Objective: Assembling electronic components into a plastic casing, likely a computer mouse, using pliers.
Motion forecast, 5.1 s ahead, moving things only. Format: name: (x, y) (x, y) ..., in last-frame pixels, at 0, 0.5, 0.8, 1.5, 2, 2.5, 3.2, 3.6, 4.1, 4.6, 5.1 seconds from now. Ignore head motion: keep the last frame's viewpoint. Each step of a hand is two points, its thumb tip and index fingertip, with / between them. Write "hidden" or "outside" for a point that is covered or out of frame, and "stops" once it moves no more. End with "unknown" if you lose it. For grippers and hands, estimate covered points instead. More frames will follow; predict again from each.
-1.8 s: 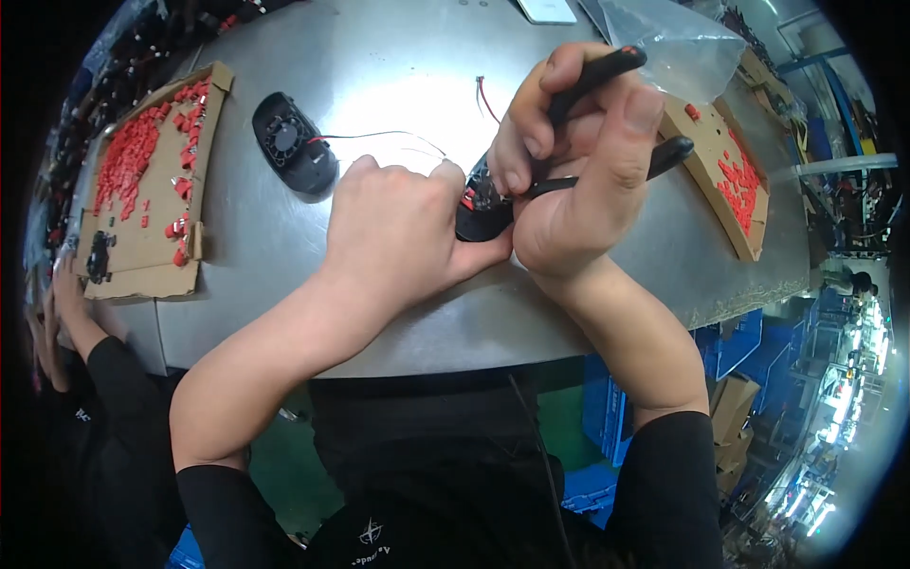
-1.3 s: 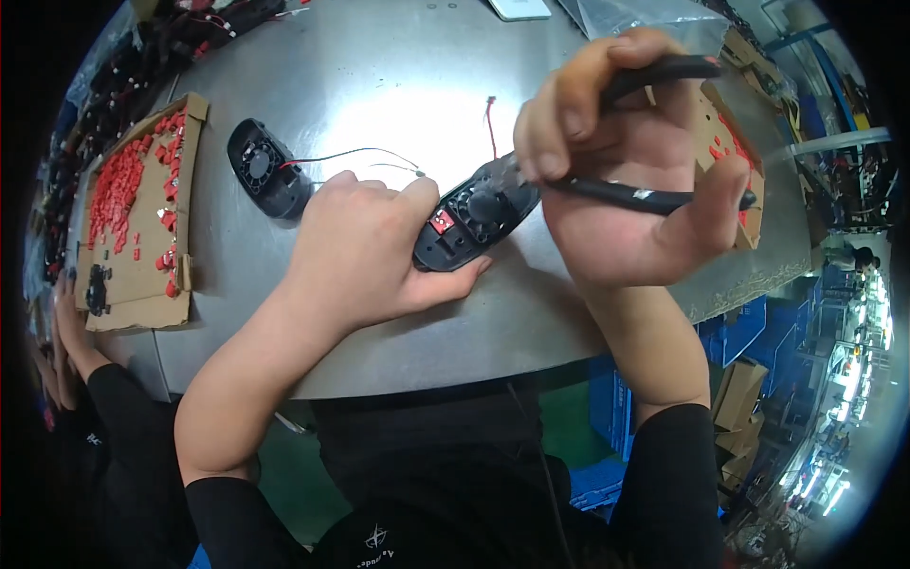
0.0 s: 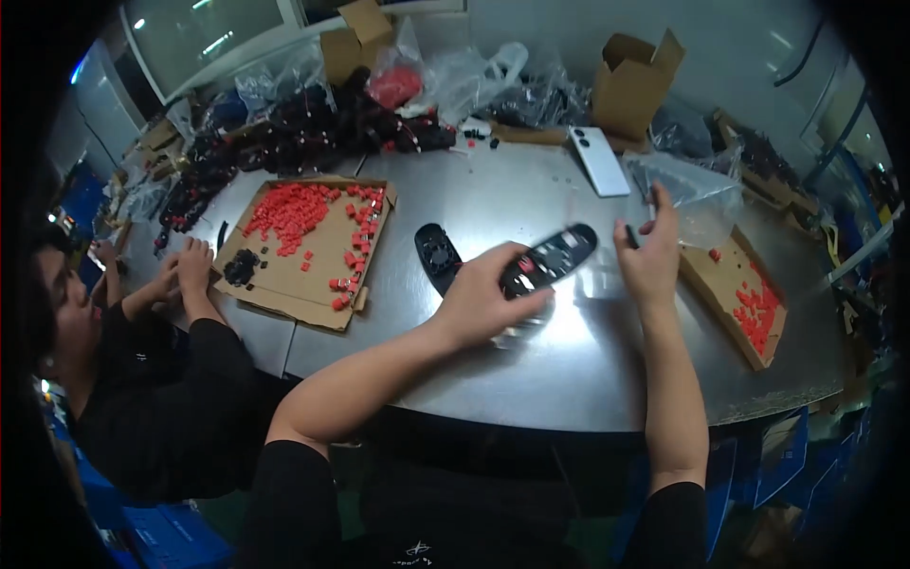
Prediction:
black oval casing with fan and red insert: (549, 260) (527, 273) (536, 275) (528, 254) (329, 178) (244, 186) stops
black-handled cutting pliers: (643, 220) (617, 267) stops
black oval casing with fan and wire: hidden hidden hidden hidden hidden hidden hidden (331, 138) (425, 172) (541, 261) (558, 240)
left hand: (544, 295)/(523, 261) (521, 295)/(505, 268) (497, 273)/(521, 267) (506, 252)/(513, 256) (291, 172)/(309, 179) (286, 187)/(277, 178) (343, 163)/(322, 152) (344, 151)/(322, 146) (408, 145)/(428, 162) (531, 276)/(530, 257) (533, 259)/(531, 251)
right hand: (618, 226)/(655, 184) (537, 297)/(550, 212) (526, 315)/(532, 264) (542, 289)/(536, 256) (527, 281)/(519, 267) (521, 281)/(513, 274) (525, 283)/(519, 284) (525, 277)/(519, 280) (556, 255)/(566, 207) (568, 269)/(559, 262) (592, 251)/(574, 244)

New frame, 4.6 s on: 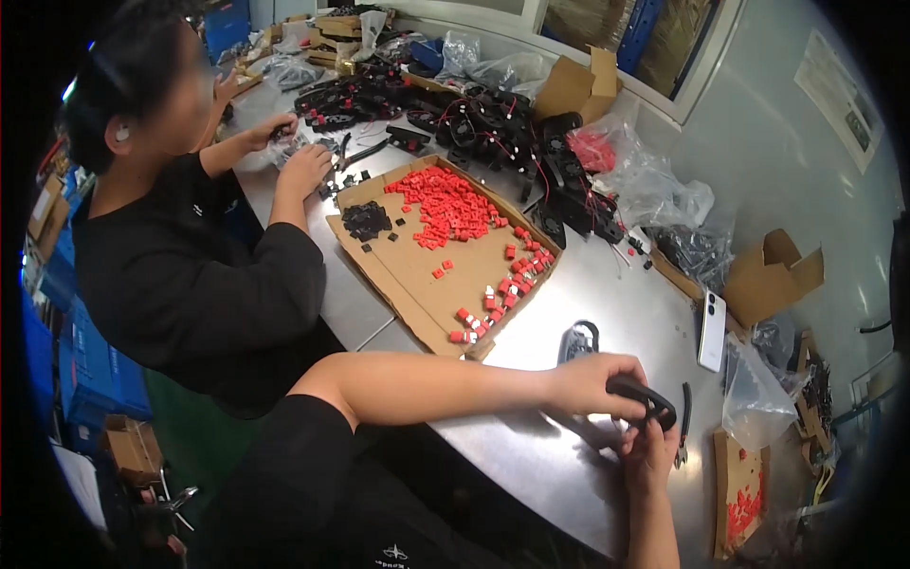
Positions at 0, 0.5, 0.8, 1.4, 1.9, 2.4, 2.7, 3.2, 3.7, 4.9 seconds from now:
black oval casing with fan and wire: (577, 346) (577, 346) (577, 346) (589, 355) (589, 320) stops
black oval casing with fan and wire: (643, 400) (663, 389) (656, 395) (616, 429) (592, 425) (589, 423) (590, 422) (633, 407) (660, 408) (639, 411)
red USB connector: hidden hidden hidden hidden hidden hidden (514, 213) (625, 357) (631, 382) (627, 434)
left hand: (638, 412)/(641, 393) (643, 397)/(641, 387) (643, 388)/(638, 384) (611, 327)/(600, 318) (479, 228)/(482, 214) (518, 248)/(511, 235) (527, 224)/(531, 200) (616, 367)/(632, 346) (618, 390)/(639, 369) (607, 432)/(628, 432)
right hand: (654, 416)/(649, 405) (677, 411)/(665, 395) (675, 412)/(658, 396) (645, 429)/(609, 401) (627, 414)/(623, 404) (622, 423)/(628, 403) (591, 445)/(614, 402) (614, 432)/(661, 402) (683, 414)/(634, 410) (645, 420)/(608, 419)

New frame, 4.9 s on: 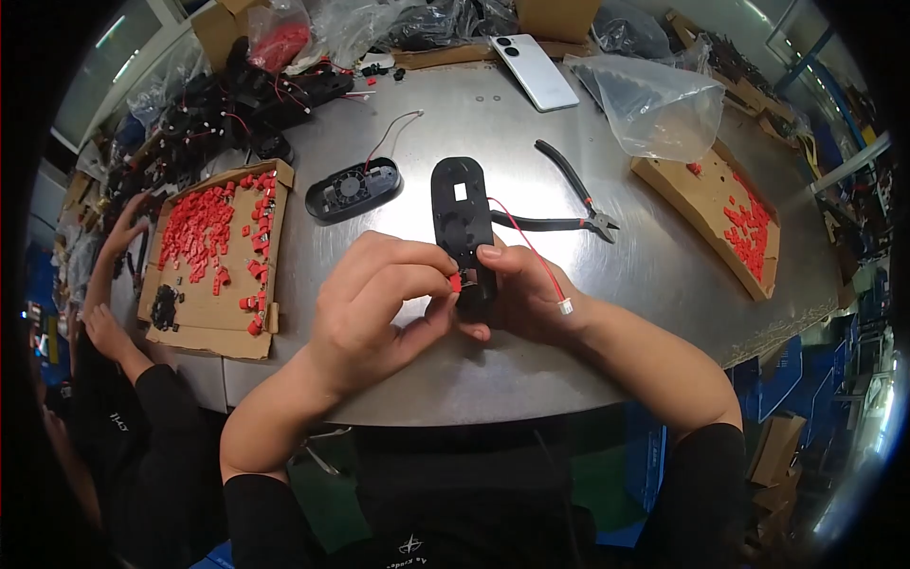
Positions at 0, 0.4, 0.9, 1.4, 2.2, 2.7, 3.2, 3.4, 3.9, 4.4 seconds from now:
black oval casing with fan and wire: (464, 235) (462, 231) (471, 225) (490, 225) (459, 269) (470, 279) (466, 287) (465, 288) (463, 268) (462, 283)
red USB connector: (461, 280) (459, 282) (448, 275) (443, 269) (436, 261) (449, 264) (445, 269) (443, 269) (443, 254) (447, 270)
left hand: (441, 294)/(443, 284) (442, 298)/(442, 284) (439, 286)/(441, 261) (448, 285)/(448, 241) (420, 242)/(443, 242) (437, 295)/(428, 246) (430, 296)/(427, 253) (428, 296)/(424, 254) (425, 268)/(429, 239) (421, 241)/(428, 241)
right hand: (478, 240)/(437, 275) (466, 246)/(441, 237) (452, 304)/(470, 217) (449, 272)/(462, 218) (463, 298)/(450, 219) (450, 323)/(470, 237) (446, 334)/(472, 244) (448, 334)/(470, 243) (446, 318)/(476, 237) (451, 319)/(476, 257)

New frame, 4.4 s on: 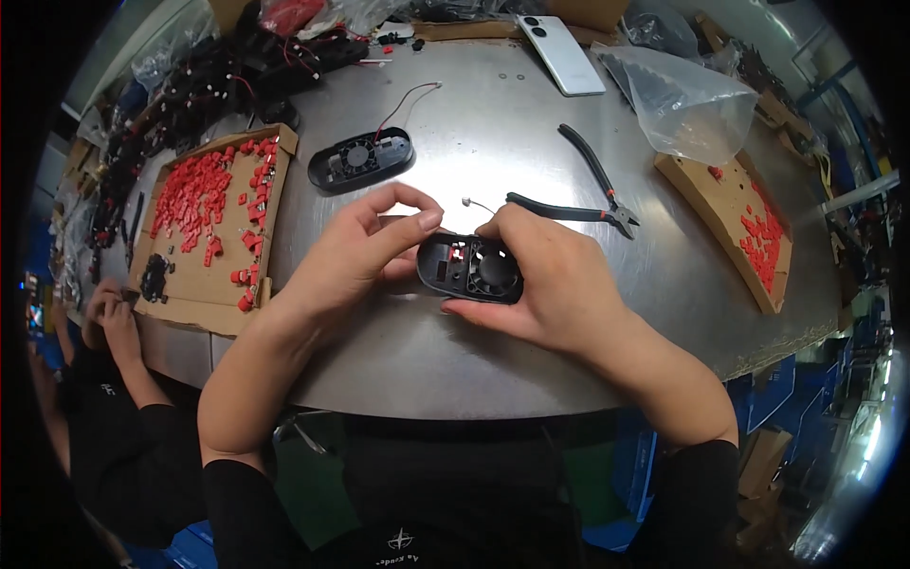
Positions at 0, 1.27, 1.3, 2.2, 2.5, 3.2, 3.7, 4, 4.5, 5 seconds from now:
black oval casing with fan and wire: (473, 269) (470, 293) (470, 294) (471, 297) (475, 296) (469, 306) (469, 310) (473, 315) (482, 313) (509, 301)
red USB connector: (458, 253) hidden hidden (454, 280) (455, 284) (456, 291) (457, 296) (466, 301) (474, 302) hidden
left hand: (432, 220)/(438, 221) (450, 284)/(466, 245) (451, 285)/(467, 245) (453, 295)/(459, 258) (445, 291)/(449, 272) (442, 301)/(448, 273) (429, 338)/(444, 274) (440, 347)/(455, 281) (442, 325)/(453, 273) (493, 335)/(491, 270)
right hand: (458, 307)/(491, 242) (472, 326)/(483, 260) (472, 326)/(483, 260) (475, 330)/(490, 266) (475, 328)/(491, 267) (469, 343)/(489, 282) (472, 343)/(488, 284) (478, 348)/(494, 288) (480, 345)/(496, 288) (504, 340)/(513, 269)

